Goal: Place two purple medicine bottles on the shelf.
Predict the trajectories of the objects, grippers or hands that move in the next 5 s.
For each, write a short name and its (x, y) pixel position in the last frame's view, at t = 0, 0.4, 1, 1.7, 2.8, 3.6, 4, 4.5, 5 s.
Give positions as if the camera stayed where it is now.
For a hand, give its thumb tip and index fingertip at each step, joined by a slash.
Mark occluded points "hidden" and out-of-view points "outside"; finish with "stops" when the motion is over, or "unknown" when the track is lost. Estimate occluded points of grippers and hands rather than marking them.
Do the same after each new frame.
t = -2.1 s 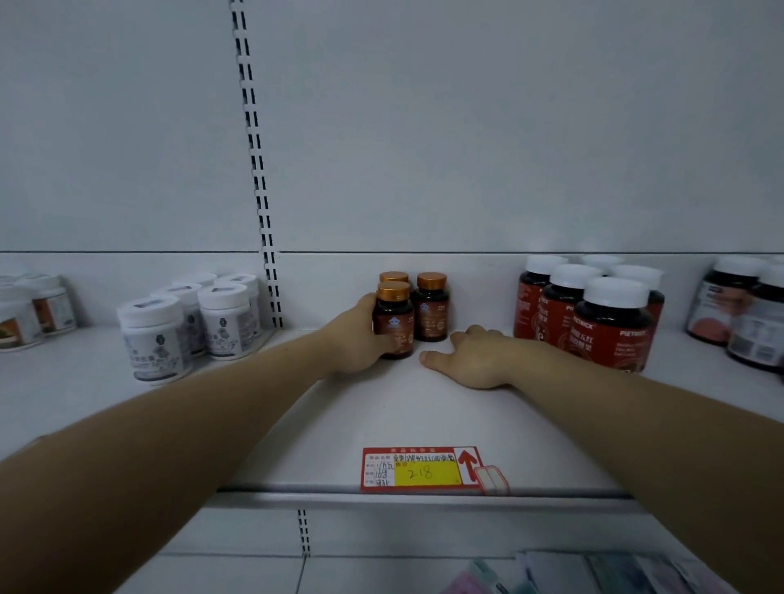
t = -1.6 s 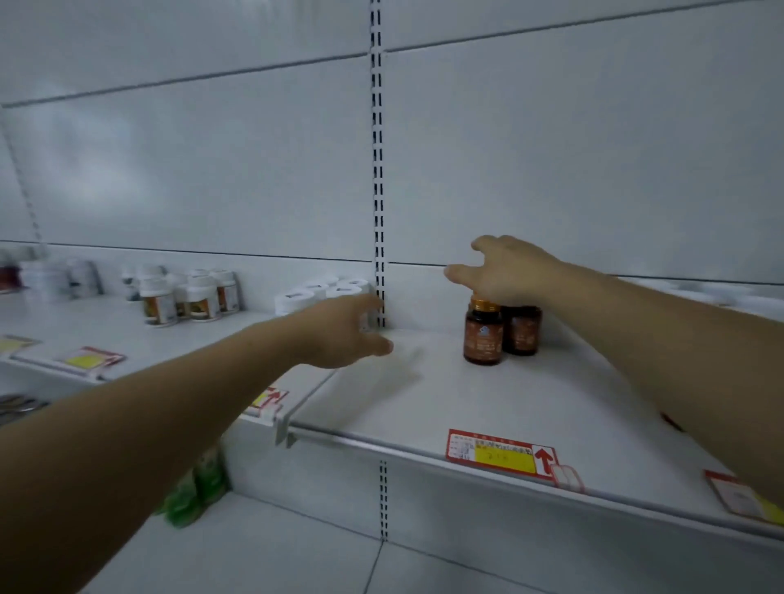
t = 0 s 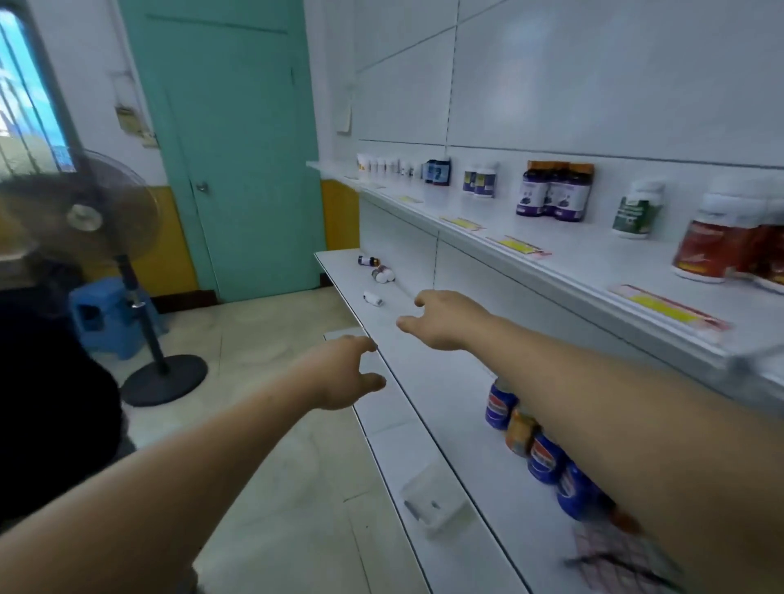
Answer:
purple bottle with orange cap: (369, 261) (369, 261) (369, 261) (369, 261) (345, 239) (284, 155) (265, 148) (279, 158) (335, 161)
white bottle with blue and gold label: (382, 278) (382, 278) (382, 278) (382, 278) (355, 258) (298, 169) (278, 162) (280, 170) (331, 171)
left hand: (385, 375)/(376, 340) (325, 301)/(325, 288) (323, 262)/(326, 257) (333, 245)/(340, 244) (342, 241)/(348, 240) (285, 167)/(290, 151) (270, 162)/(271, 139) (284, 173)/(285, 145) (341, 180)/(347, 145)
right hand: (396, 316)/(417, 298) (354, 271)/(374, 270) (350, 251)/(365, 254) (358, 248)/(369, 253) (348, 252)/(354, 252) (292, 156)/(297, 152) (269, 144)/(280, 147) (277, 147)/(285, 151) (330, 140)/(334, 142)

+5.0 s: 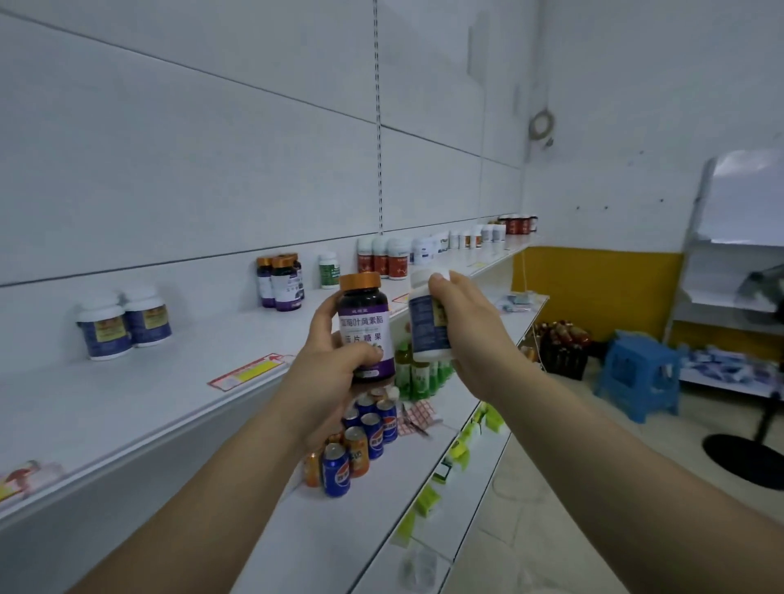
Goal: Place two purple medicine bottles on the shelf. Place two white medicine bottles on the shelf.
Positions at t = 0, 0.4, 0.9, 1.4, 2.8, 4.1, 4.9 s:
purple bottle with orange cap: (365, 328) (386, 279) (328, 287) (302, 288) (299, 276) stops
white bottle with blue and gold label: (431, 318) (433, 270) (364, 272) (354, 279) (224, 319) (121, 335) (121, 335)
left hand: (378, 352)/(358, 290) (405, 281)/(389, 247) (352, 289)/(325, 252) (323, 287)/(299, 245) (166, 372)/(104, 382) (131, 367)/(68, 360) unknown
right hand: (428, 273)/(423, 275) (434, 242)/(423, 244) (358, 256)/(356, 247) (349, 270)/(345, 256) (213, 303)/(204, 293) (77, 315)/(76, 272) unknown

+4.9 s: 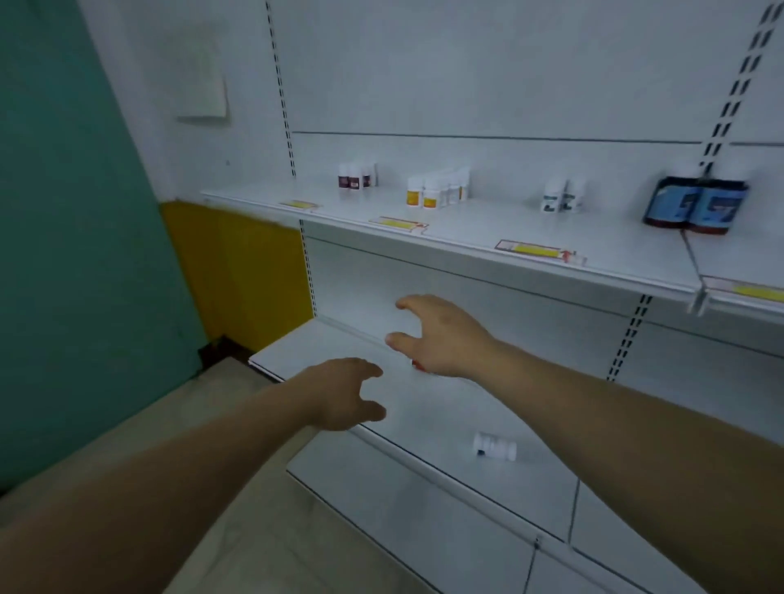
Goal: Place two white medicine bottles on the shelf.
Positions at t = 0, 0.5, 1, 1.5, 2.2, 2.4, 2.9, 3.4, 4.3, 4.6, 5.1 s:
white bottle with red label: hidden (428, 351) (431, 363) (420, 372) (339, 304) (336, 253) (369, 221) (413, 220) hidden hidden hidden
white bottle with dark green picture: (495, 448) (495, 448) (482, 445) (446, 404) (387, 313) (369, 257) (414, 223) (453, 222) hidden hidden hidden
left hand: (390, 405)/(381, 362) (418, 401)/(418, 374) (426, 373)/(435, 346) (411, 378)/(416, 358) (325, 310)/(353, 305) (313, 262)/(345, 246) (353, 233)/(365, 200) (395, 228)/(411, 197) unknown
right hand: (385, 333)/(396, 297) (475, 416)/(497, 404) (478, 447)/(494, 429) (431, 402)/(455, 394) (384, 296)/(403, 294) (359, 238)/(379, 236) (433, 189)/(420, 195) (470, 205)/(464, 192) unknown

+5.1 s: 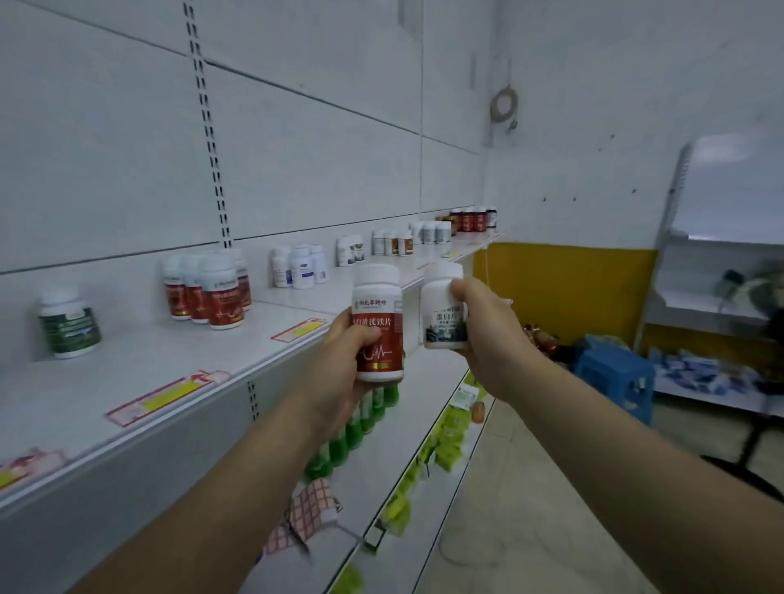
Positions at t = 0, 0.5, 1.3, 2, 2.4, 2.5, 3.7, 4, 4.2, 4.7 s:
white bottle with red label: (377, 323) (467, 255) (410, 246) (407, 242) (408, 242) (406, 243) (310, 272) (295, 277) (281, 275) (273, 274)
white bottle with dark green picture: (443, 306) (506, 250) (397, 248) (364, 249) (367, 248) stops
left hand: (377, 331)/(384, 308) (464, 262)/(457, 252) (404, 255)/(389, 245) (397, 262)/(384, 243) (397, 261)/(385, 242) (397, 261)/(383, 243) (294, 302)/(262, 244) (278, 298)/(242, 244) (265, 296)/(226, 242) (258, 295)/(220, 240)
right hand: (449, 286)/(437, 289) (504, 238)/(497, 240) (392, 241)/(385, 236) (361, 248)/(353, 245) (365, 252)/(359, 246) (369, 255)/(362, 247) (300, 310)/(280, 301) stops

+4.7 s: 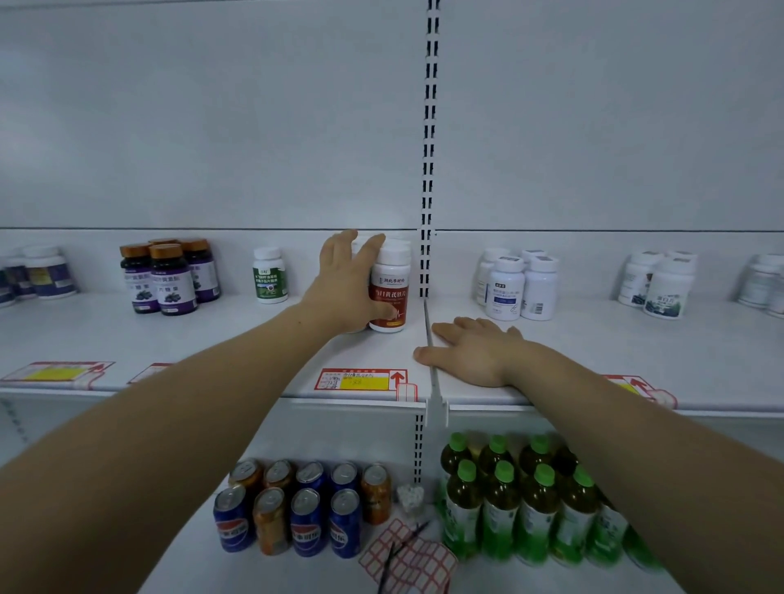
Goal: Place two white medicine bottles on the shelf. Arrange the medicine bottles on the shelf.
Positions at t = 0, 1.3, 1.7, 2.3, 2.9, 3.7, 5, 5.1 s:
white bottle with red label: (360, 291) (355, 289) (351, 289) (347, 308) hidden hidden hidden hidden
left hand: (394, 307)/(374, 230) (358, 291)/(346, 230) (360, 305)/(320, 243) (165, 354)/(152, 309) outside outside outside outside
right hand: (414, 350)/(432, 322) (411, 350)/(433, 322) (406, 283)/(431, 236) (184, 265)/(205, 231) outside outside outside outside

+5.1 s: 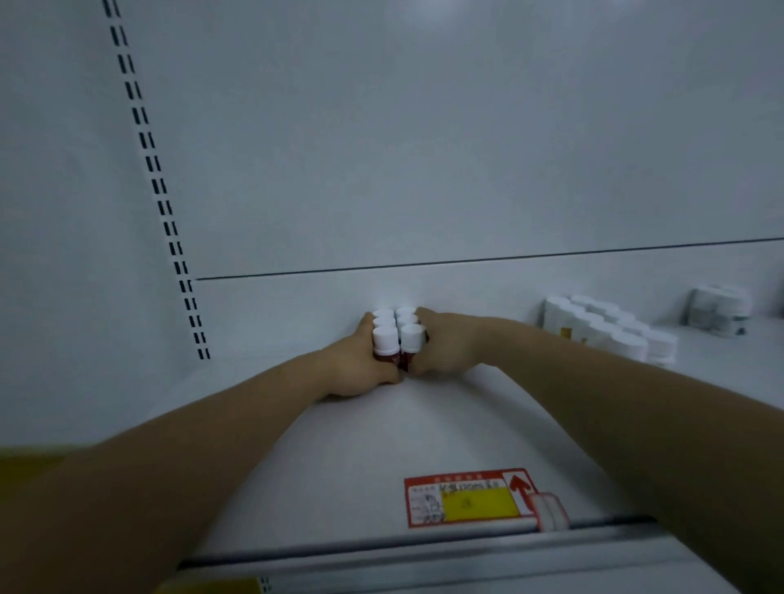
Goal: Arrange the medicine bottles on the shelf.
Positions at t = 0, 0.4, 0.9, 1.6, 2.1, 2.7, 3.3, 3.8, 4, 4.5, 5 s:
bunch of small yellow-label bottles: (606, 332) (606, 332) (606, 332) (606, 332) (606, 343) (582, 343) (576, 343) (579, 353) (572, 352) (572, 353) (592, 343)
left hand: (400, 377)/(386, 313) (398, 363)/(379, 306) (395, 352)/(377, 302) (420, 338)/(408, 277) (622, 368)/(571, 313) (648, 377)/(585, 300) (640, 353)/(581, 301) (627, 311)/(597, 299) (594, 312)/(562, 297) (597, 318)/(563, 294) (664, 373)/(604, 307)
right hand: (411, 371)/(401, 359) (402, 356)/(402, 322) (400, 355)/(406, 335) (481, 287)/(486, 238) (605, 296)/(595, 281) (637, 326)/(619, 324) (633, 314)/(609, 299) (601, 303)/(583, 309) (596, 306)/(577, 307) (603, 307)/(585, 314) (637, 302)/(625, 316)

